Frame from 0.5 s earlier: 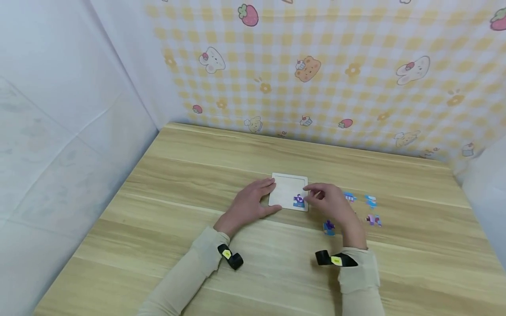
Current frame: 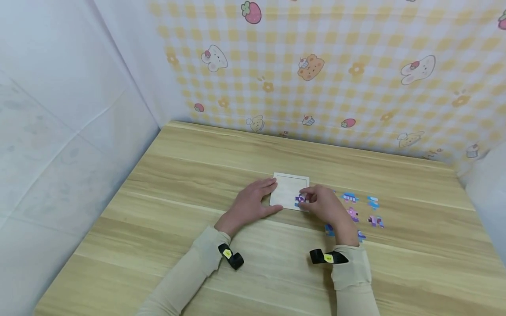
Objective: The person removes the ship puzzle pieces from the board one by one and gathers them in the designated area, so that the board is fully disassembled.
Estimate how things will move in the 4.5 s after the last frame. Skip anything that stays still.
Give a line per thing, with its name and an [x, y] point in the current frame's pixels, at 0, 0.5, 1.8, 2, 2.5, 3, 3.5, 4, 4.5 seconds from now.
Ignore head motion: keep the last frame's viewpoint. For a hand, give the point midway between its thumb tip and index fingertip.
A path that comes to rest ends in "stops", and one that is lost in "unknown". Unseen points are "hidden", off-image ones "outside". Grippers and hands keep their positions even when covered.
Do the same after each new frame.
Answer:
purple and blue corner puzzle piece: [300, 201] [301, 201] [300, 199] [300, 199] [304, 197] [331, 208] [378, 232] [381, 241] [380, 238]
right hand: [297, 200] [297, 201] [300, 196] [300, 196] [305, 193] [332, 206] [384, 231] [385, 240] [385, 239]

